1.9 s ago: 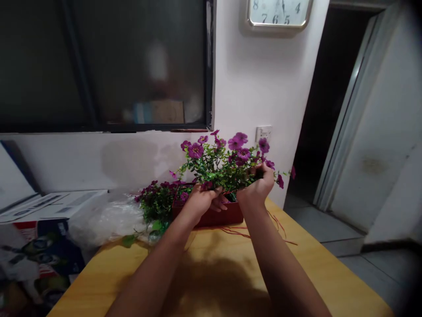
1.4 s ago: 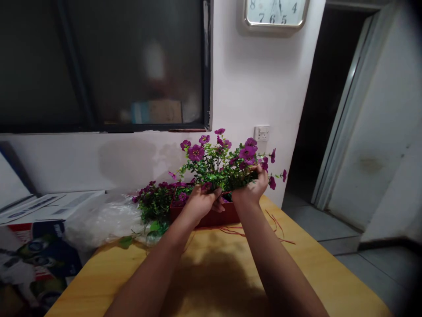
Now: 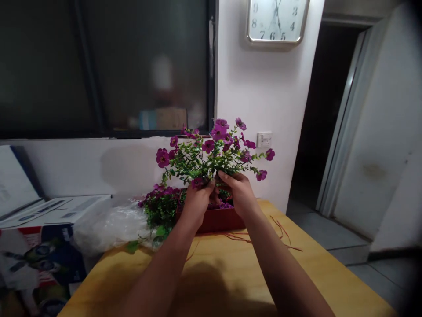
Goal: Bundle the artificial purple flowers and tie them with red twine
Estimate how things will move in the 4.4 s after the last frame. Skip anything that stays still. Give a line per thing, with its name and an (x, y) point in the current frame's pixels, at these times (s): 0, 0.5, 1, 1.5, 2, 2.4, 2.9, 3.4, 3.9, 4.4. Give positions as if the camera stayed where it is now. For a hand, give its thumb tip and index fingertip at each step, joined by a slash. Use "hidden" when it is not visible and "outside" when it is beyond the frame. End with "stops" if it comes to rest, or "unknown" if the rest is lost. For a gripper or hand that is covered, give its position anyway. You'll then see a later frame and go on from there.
bunch of artificial purple flowers: (211, 155) (213, 159) (210, 161) (206, 156) (211, 160) (210, 158) (209, 159) (210, 159) (218, 165) (218, 166)
left hand: (219, 179)/(216, 184) (220, 180)/(219, 184) (216, 183)/(215, 187) (210, 179)/(208, 184) (217, 185)/(214, 189) (217, 185)/(215, 190) (219, 183)/(216, 188) (219, 182)/(215, 186) (227, 193)/(224, 198) (228, 199)/(224, 208)

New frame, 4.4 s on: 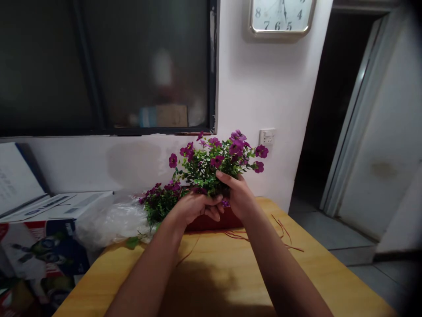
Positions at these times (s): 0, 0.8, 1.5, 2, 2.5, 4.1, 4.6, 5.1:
bunch of artificial purple flowers: (216, 164) (203, 160) (214, 167) (219, 172) (219, 173) (198, 160) (209, 165) (188, 165)
left hand: (226, 198)/(222, 207) (218, 190)/(216, 192) (223, 197)/(222, 201) (230, 200)/(229, 204) (233, 199)/(228, 208) (215, 186)/(216, 188) (215, 188)/(219, 191) (207, 188)/(207, 185)
right hand: (218, 172)/(217, 172) (232, 169)/(225, 161) (234, 165)/(230, 161) (227, 172)/(235, 158) (228, 172)/(236, 156) (225, 176)/(230, 156) unknown

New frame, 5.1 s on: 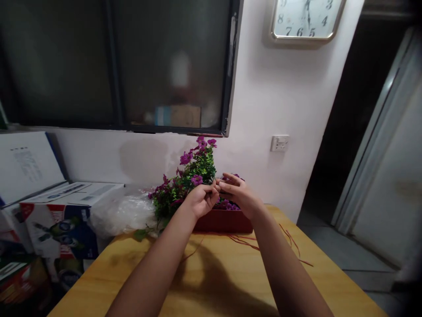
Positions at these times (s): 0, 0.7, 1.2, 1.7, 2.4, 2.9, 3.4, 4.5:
bunch of artificial purple flowers: (200, 164) (229, 171) (225, 176) (223, 177) (242, 171) (250, 167) (250, 164) (264, 162)
left hand: (216, 188)/(217, 185) (234, 201)/(230, 207) (232, 201)/(231, 208) unknown
right hand: (221, 183)/(223, 173) (228, 190)/(228, 191) (222, 198)/(224, 200) (220, 194)/(226, 196) (230, 180)/(233, 181) (242, 175)/(242, 175) (245, 175)/(241, 174) (258, 169)/(258, 164)

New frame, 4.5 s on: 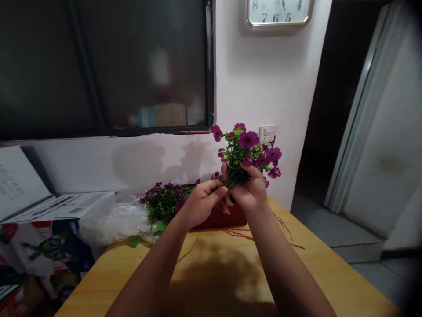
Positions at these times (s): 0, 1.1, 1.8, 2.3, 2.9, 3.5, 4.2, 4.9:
bunch of artificial purple flowers: (245, 157) (238, 159) (250, 159) (250, 157) (226, 139) (244, 154) (249, 157) (261, 164)
left hand: (228, 188)/(228, 197) (220, 181)/(222, 197) (226, 182)/(226, 201) (228, 181)/(225, 199) (208, 175)/(211, 187) (224, 184)/(223, 196) (224, 185)/(227, 201) (231, 195)/(229, 211)
right hand: (241, 164)/(240, 160) (229, 171)/(224, 170) unknown

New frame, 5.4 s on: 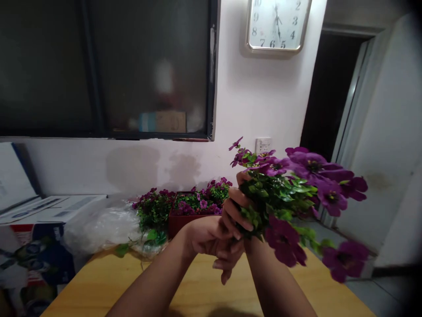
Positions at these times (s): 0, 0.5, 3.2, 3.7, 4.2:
bunch of artificial purple flowers: (287, 201) (240, 154) (219, 175) (215, 180) (218, 178)
left hand: (233, 237)/(231, 251) (226, 200)/(218, 207) (204, 200)/(198, 190) (202, 196)/(198, 195) (203, 191)/(198, 180)

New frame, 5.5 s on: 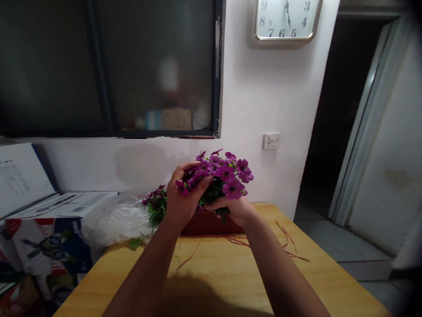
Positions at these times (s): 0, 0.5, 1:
left hand: (210, 177)/(198, 164) (221, 211)/(192, 155) (222, 200)/(200, 155)
right hand: (207, 206)/(210, 200) (217, 203)/(217, 206) (211, 206)/(211, 200)

